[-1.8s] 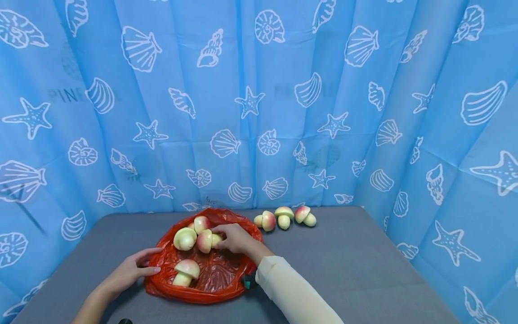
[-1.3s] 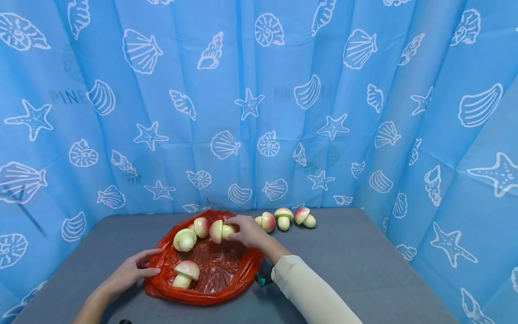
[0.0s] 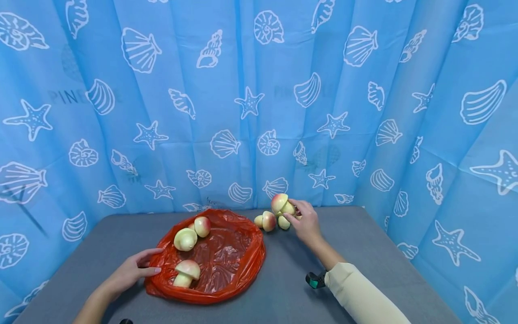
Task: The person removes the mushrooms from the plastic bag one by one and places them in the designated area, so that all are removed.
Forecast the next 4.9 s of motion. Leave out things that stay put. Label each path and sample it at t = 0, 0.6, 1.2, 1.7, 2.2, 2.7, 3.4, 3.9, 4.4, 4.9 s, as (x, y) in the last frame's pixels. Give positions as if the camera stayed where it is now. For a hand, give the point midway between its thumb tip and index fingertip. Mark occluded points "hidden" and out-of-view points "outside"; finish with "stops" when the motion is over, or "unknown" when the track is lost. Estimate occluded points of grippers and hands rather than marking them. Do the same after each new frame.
cream and pink toy mushroom: (282, 205) (297, 204) (315, 203) (323, 207) (325, 211) stops
right hand: (290, 207) (305, 206) (324, 206) (332, 209) (334, 213) (333, 215) (334, 217) (330, 217) (310, 218) (284, 224)

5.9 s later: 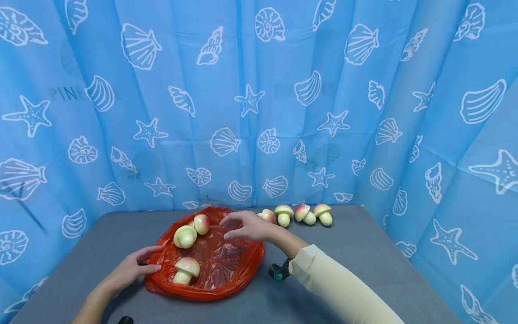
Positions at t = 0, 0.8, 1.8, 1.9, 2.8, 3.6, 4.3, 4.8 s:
cream and pink toy mushroom: (185, 270) (185, 270) (189, 269) (191, 268) (220, 245) (255, 230) (276, 232) (278, 236)
right hand: (227, 232) (201, 255) (194, 264) (196, 264) (228, 241) (264, 226) (284, 229) (286, 232)

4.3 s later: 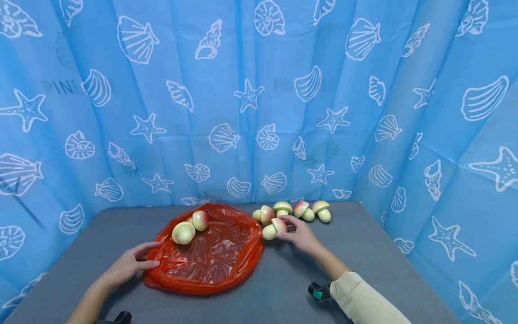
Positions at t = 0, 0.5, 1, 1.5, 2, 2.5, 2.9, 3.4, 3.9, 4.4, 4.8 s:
right hand: (283, 226) (284, 229) (286, 229) (288, 230) (294, 227) (296, 225) (281, 222) (253, 219) (226, 218) (210, 214) (201, 222)

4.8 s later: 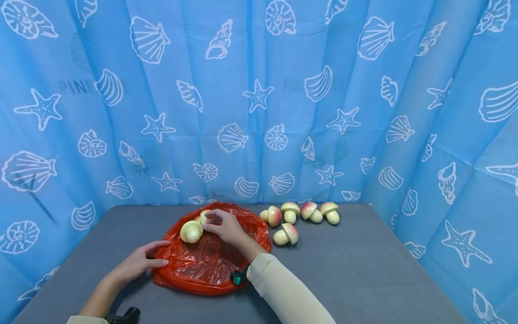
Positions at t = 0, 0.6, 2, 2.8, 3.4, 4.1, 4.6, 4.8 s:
cream and pink toy mushroom: (191, 231) (192, 232) (194, 238) (227, 238) (261, 225) (304, 223) (318, 235) (317, 237)
right hand: (209, 221) (199, 230) (197, 236) (230, 237) (266, 226) (309, 225) (322, 237) (321, 238)

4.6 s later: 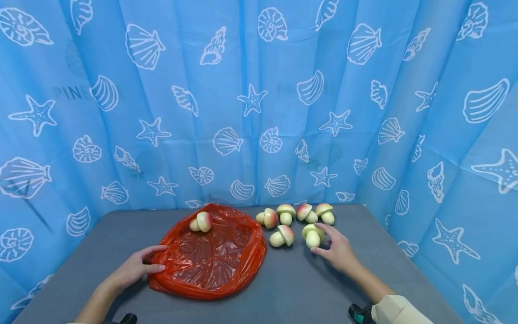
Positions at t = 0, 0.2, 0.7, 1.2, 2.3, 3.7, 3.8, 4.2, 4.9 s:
cream and pink toy mushroom: (313, 236) (312, 238) (305, 231) (302, 227) stops
right hand: (317, 237) (316, 239) (309, 233) (306, 230) (305, 233) (292, 222) (289, 222) (273, 216) (243, 209)

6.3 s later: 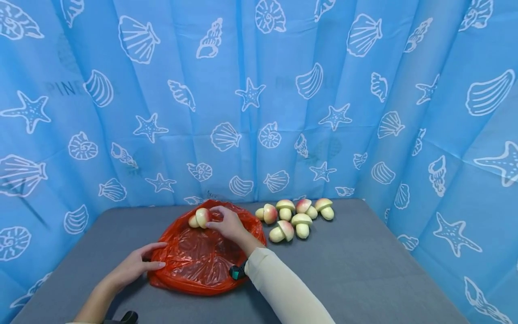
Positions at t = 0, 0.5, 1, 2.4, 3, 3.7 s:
cream and pink toy mushroom: (200, 219) (200, 218) (200, 219) (200, 232) (213, 226) (261, 208)
right hand: (213, 216) (209, 220) (206, 221) (203, 233) (216, 225) (266, 209)

